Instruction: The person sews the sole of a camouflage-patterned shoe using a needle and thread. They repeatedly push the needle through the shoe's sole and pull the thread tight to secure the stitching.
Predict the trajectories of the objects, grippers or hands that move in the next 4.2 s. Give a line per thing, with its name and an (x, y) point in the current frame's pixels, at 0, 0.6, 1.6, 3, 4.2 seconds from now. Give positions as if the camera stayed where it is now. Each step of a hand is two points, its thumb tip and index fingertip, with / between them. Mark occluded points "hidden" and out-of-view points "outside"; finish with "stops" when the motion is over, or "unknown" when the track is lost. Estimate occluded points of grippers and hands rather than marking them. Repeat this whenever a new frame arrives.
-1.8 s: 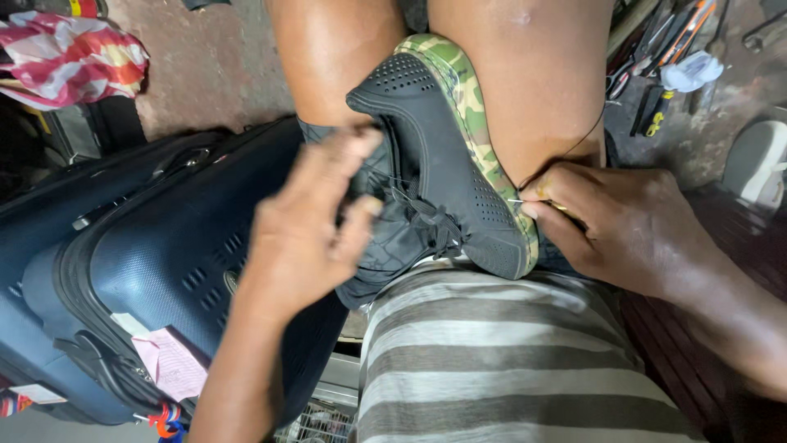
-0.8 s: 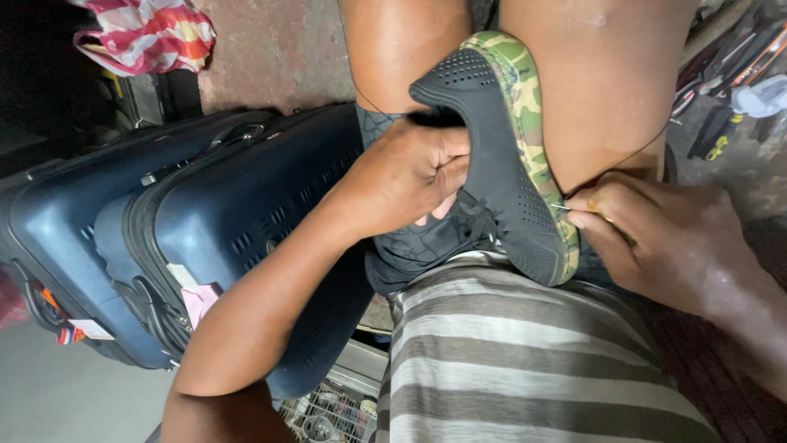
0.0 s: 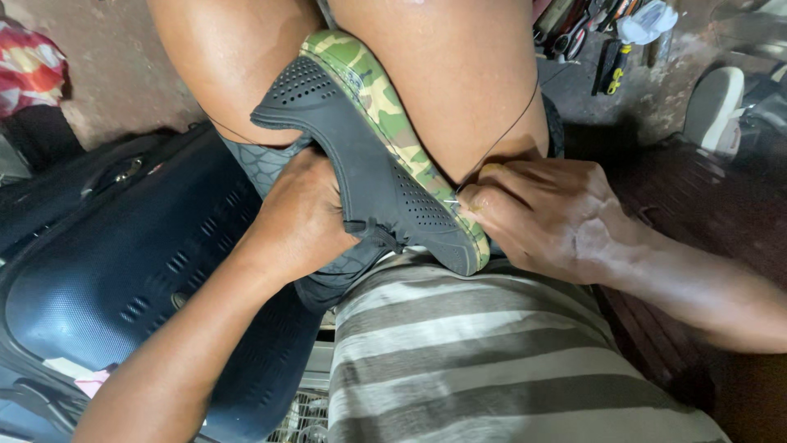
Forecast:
yellow-handled sewing awl: (472, 202) (495, 187) (555, 184) hidden (485, 200)
black sewing thread: (504, 135) (499, 133) (508, 140) (481, 117) (519, 126)
left hand: (382, 209)/(383, 186) (378, 219)/(383, 201) (480, 201)/(479, 179) (493, 260)/(453, 113) (271, 177)/(207, 223)
right hand: (473, 208)/(474, 197) (471, 212)/(520, 181) (517, 212)/(573, 180) (595, 181)/(584, 160) (435, 236)/(443, 178)

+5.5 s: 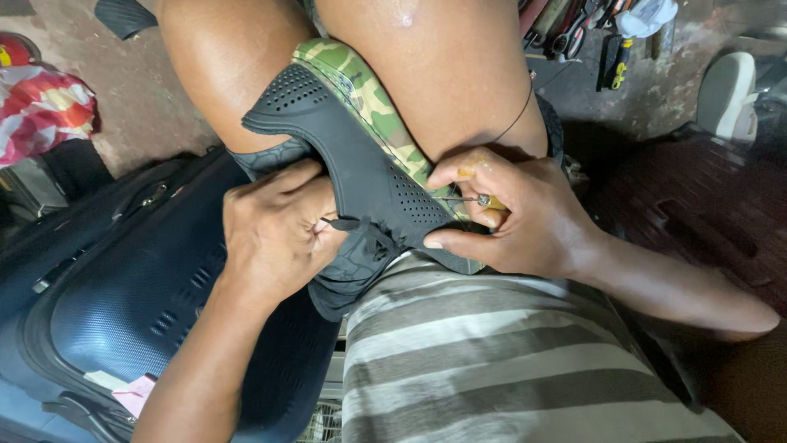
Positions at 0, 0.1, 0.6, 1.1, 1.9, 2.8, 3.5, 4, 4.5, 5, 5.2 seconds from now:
yellow-handled sewing awl: (480, 201) (475, 201) (477, 201) (485, 201) (485, 189) (487, 181) (482, 179) (509, 199) (499, 218) (514, 188) (477, 261)
black sewing thread: (512, 126) (510, 125) (508, 125) (514, 123) (522, 131) (529, 125) (530, 123) (538, 129) (510, 117) (507, 108) (510, 127)
left hand: (341, 207)/(342, 192) (339, 210)/(338, 198) (219, 149)/(215, 156) (347, 211)/(356, 181) (197, 160)/(189, 156) (333, 199)/(303, 179) (341, 182)/(342, 190) (301, 182)/(310, 173) (334, 217)/(322, 189) (327, 190)/(320, 169) (349, 204)/(328, 188)
right hand: (434, 244)/(436, 183) (431, 243)/(434, 183) (435, 246)/(434, 186) (456, 255)/(447, 158) (447, 251)/(462, 165) (448, 240)/(462, 165) (440, 243)/(456, 169) (489, 219)/(502, 197) (473, 231)/(485, 235) (494, 206)/(492, 216) (425, 260)/(444, 248)

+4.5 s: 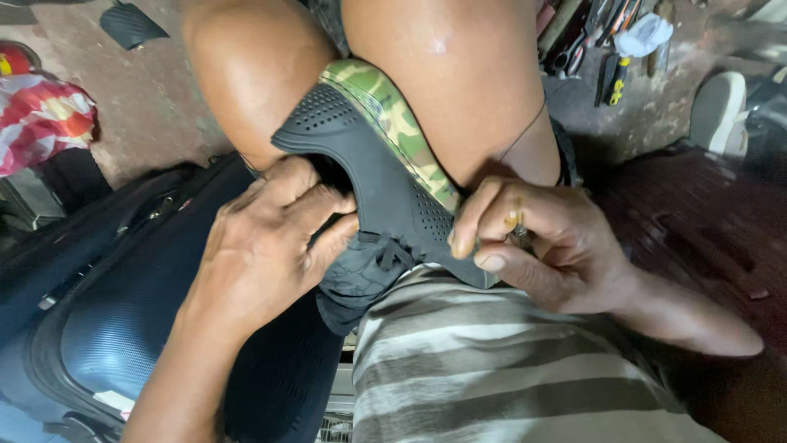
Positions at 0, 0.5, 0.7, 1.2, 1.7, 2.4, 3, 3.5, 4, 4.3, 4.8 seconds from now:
black shoe with camouflage sole: (391, 172) (393, 169) (394, 168) (396, 151) (405, 171) (385, 174) (383, 169) (379, 162) (404, 172) (409, 170) (389, 173)
yellow-handled sewing awl: (516, 229) (531, 201) (494, 269) (519, 212) (545, 154) (501, 218) (490, 218) (487, 213) (483, 208) (510, 206) (473, 205)
black sewing thread: (523, 133) (523, 125) (522, 142) (516, 148) (538, 107) (513, 160) (513, 160) (513, 160) (360, 200) (322, 231) (529, 150)
left hand: (352, 227)/(340, 200) (348, 200)/(341, 181) (366, 214)/(346, 199) (354, 184)/(299, 206) (306, 178)/(267, 183) (415, 219)/(411, 216) (413, 222)/(413, 218) (421, 214)/(415, 215) (324, 221)/(310, 203) (265, 232)/(265, 239) (351, 198)/(354, 202)
right hand: (492, 241)/(502, 245) (513, 218)/(508, 227) (443, 268)/(462, 257) (414, 245)/(442, 240) (532, 169)/(534, 191) (508, 223)/(484, 208) (513, 230)/(476, 205) (477, 220)/(463, 197) (482, 208)/(492, 206) (484, 210)/(496, 202) (475, 218)/(479, 205)

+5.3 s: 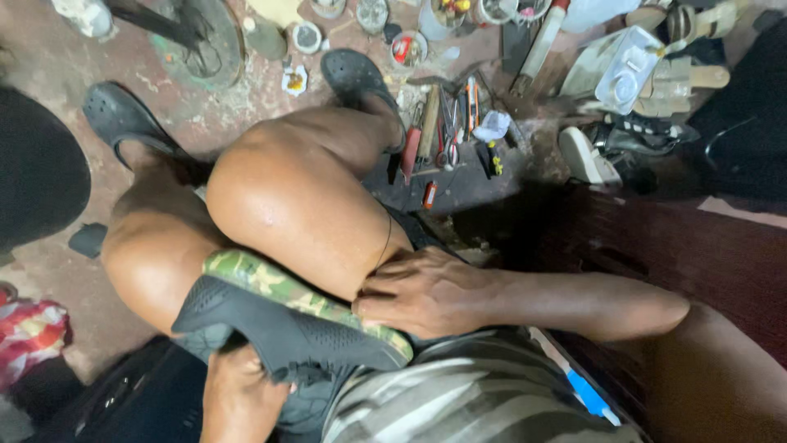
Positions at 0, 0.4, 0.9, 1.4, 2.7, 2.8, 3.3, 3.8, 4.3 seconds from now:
black shoe with camouflage sole: (290, 317) (288, 316) (291, 321) (310, 324) (285, 309) (287, 308) (272, 318) (278, 315) (302, 308)
yellow-handled sewing awl: hidden hidden hidden hidden (423, 263) (423, 269) (424, 297) (408, 300) (393, 303)
black sewing thread: (386, 241) (381, 244) (386, 246) (387, 254) (386, 266) (388, 269) (392, 256) (379, 260) (374, 255)
left hand: (294, 361)/(298, 337) (288, 366)/(298, 342) (296, 372)/(295, 346) (310, 365)/(321, 349) (379, 318)/(368, 310) (371, 323)/(363, 315) (368, 345)/(340, 280) (391, 352)/(308, 273) (313, 360)/(299, 330)
right hand: (379, 323)/(369, 310) (379, 329)/(364, 316) (383, 342)/(367, 318) (364, 340)/(391, 304) (409, 291)/(433, 268) (408, 319)/(403, 286) (405, 330)/(403, 316) (478, 134)/(487, 119) (398, 316)/(378, 295)

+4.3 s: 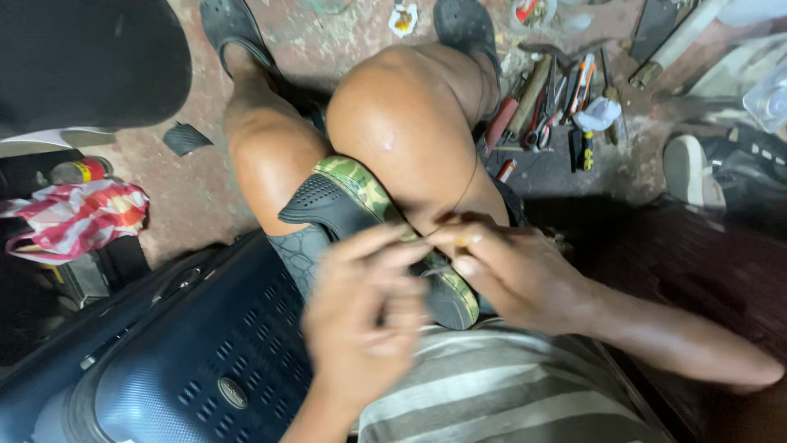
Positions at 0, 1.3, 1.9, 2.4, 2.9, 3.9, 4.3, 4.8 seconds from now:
black shoe with camouflage sole: (375, 231) (379, 235) (372, 235) (369, 229) (362, 230) stops
yellow-handled sewing awl: (465, 250) (454, 258) (449, 260) (460, 259) (449, 262) (438, 249) (461, 225) (460, 268)
black sewing thread: (467, 191) (474, 193) (470, 194) (476, 190) (476, 198) (467, 191) (471, 176) (447, 201)
left hand: (387, 274)/(387, 238) (207, 240)/(178, 273) (340, 277)/(338, 257) (332, 269)/(333, 247) (327, 250)/(302, 276) (330, 270)/(332, 262) (322, 259)/(322, 253) (377, 270)/(384, 263)
right hand: (468, 264)/(452, 238) (417, 290)/(415, 236) (423, 300)/(421, 238) (436, 313)/(425, 229) (441, 278)/(458, 265) (417, 259)/(433, 271) (457, 222)/(455, 250) (468, 263)/(448, 257)

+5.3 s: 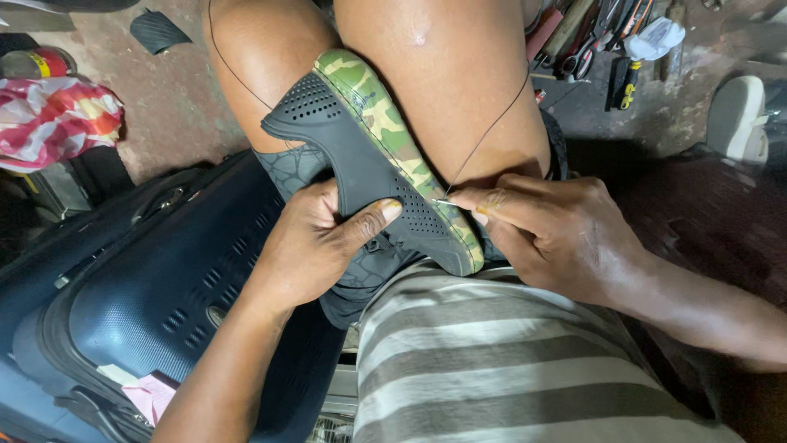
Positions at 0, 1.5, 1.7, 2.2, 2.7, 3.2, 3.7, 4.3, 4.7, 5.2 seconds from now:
black shoe with camouflage sole: (375, 162) (423, 182) (423, 184) (401, 176) (388, 174) (370, 167) (378, 164) (380, 168) (377, 157) (372, 152)
yellow-handled sewing awl: (475, 210) (485, 208) (511, 205) (494, 200) (477, 205) (460, 204) (464, 203) (469, 195) (554, 150) (542, 181)
black sewing thread: (489, 130) (524, 138) (527, 142) (520, 131) (510, 130) (490, 135) (490, 136) (475, 142) (488, 135) (486, 141)
left hand: (394, 210)/(401, 204) (225, 211)/(167, 171) (337, 250)/(313, 186) (279, 190)/(300, 213) (359, 198)/(358, 203) (358, 211)/(378, 200) (366, 220)/(374, 210) (370, 221)/(370, 213) (363, 207)/(377, 194) (440, 235)/(416, 239)
right hand: (493, 213)/(460, 191) (486, 213)/(492, 204) (486, 218)/(491, 203) (476, 215)/(487, 197) (469, 219)/(478, 199) (453, 220)/(464, 195) (466, 217)/(468, 197) (454, 217)/(496, 181) (524, 181)/(603, 162) (501, 202)/(569, 180)

